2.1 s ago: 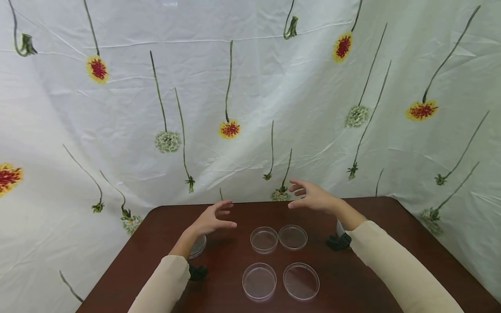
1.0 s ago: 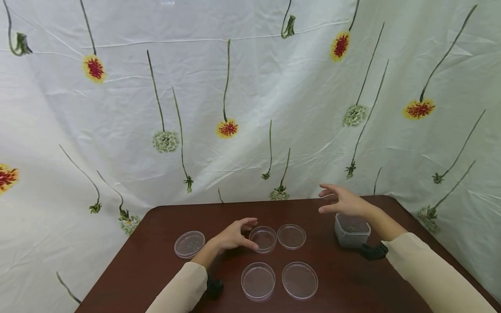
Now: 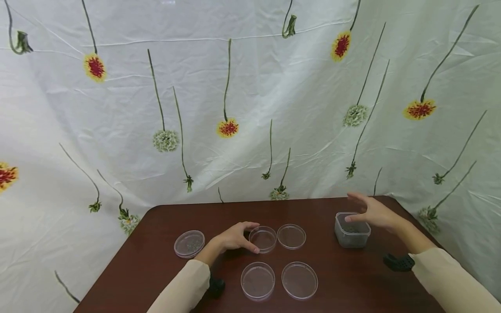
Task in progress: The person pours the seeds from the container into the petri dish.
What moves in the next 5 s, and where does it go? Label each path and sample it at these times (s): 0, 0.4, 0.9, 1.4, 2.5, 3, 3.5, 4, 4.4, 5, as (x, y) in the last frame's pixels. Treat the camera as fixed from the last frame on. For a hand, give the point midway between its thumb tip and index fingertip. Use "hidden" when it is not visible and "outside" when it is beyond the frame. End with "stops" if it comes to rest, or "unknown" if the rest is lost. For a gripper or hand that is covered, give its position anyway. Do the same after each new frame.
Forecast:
clear square plastic container of seeds: (352, 230) (352, 230) (353, 230) (353, 230) (351, 213) (347, 205) (332, 202) (311, 199) (299, 200) (287, 199)
right hand: (336, 204) (342, 217) (344, 223) (344, 222) (342, 204) (337, 196) (322, 191) (300, 189) (290, 190) (279, 191)

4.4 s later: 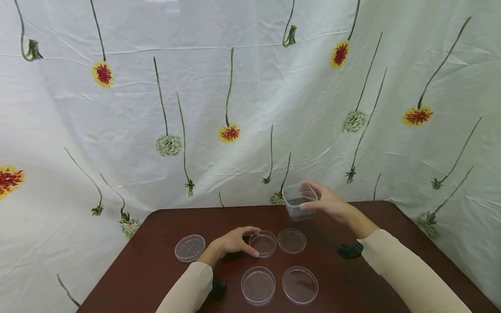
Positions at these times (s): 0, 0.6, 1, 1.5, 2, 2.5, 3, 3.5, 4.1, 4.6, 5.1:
clear square plastic container of seeds: (300, 202) (288, 201) (281, 205) (278, 205) (275, 210) (271, 213) (270, 215) (268, 216) stops
right hand: (291, 194) (279, 195) (272, 199) (268, 201) (264, 208) (261, 212) (260, 214) (258, 216) stops

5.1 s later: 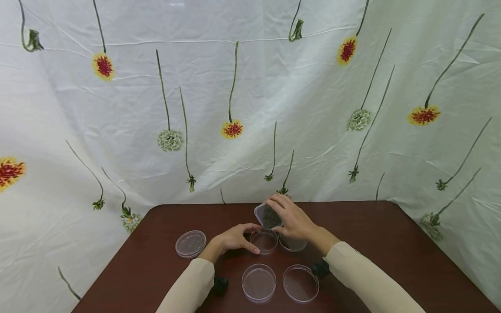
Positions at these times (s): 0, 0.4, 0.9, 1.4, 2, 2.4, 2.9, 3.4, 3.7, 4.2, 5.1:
right hand: (259, 216) (258, 216) (260, 216) (261, 216) (261, 213) (262, 210) (262, 208) (263, 206) (262, 206) (264, 203) (268, 201)

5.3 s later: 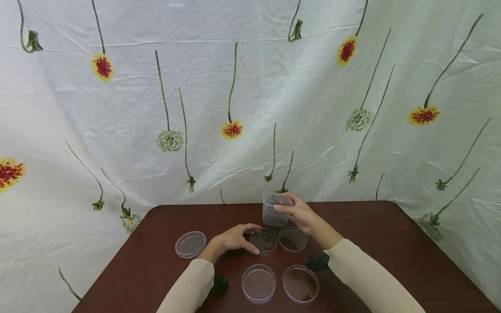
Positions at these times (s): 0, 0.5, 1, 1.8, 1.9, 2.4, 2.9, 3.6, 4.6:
clear square plastic container of seeds: (276, 210) (279, 208) (291, 207) (314, 210) (319, 211) (339, 218) (354, 231) stops
right hand: (268, 200) (271, 199) (283, 197) (305, 200) (310, 201) (329, 209) (344, 223) (345, 224) (338, 197)

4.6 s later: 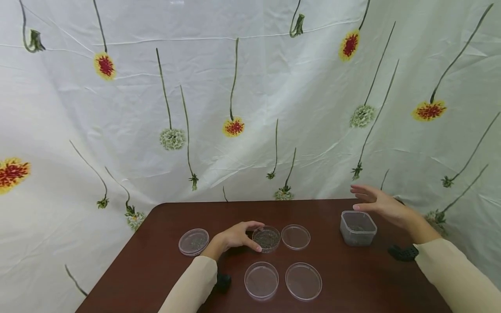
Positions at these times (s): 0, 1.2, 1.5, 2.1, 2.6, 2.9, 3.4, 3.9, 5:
clear round petri dish lid: (296, 237) (296, 237) (296, 237) (295, 237) (294, 234) (292, 232) (284, 228) (273, 228) (267, 236)
right hand: (341, 195) (290, 206) (287, 219) (289, 237) (286, 233) (283, 229) (272, 226) (263, 228) (260, 236)

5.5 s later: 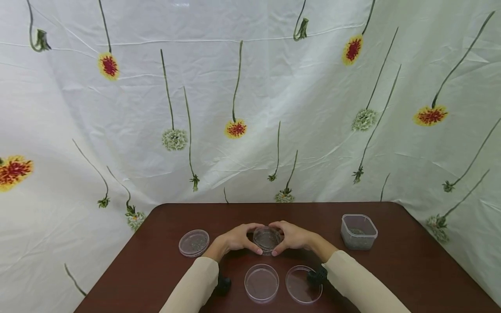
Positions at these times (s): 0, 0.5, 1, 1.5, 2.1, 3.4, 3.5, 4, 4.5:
left hand: (254, 238) (253, 238) (253, 239) (253, 239) (247, 223) (245, 275) (246, 276) (246, 280) (248, 280)
right hand: (260, 238) (261, 236) (260, 238) (264, 237) (275, 229) (356, 214) (356, 218) (355, 226) (349, 224)

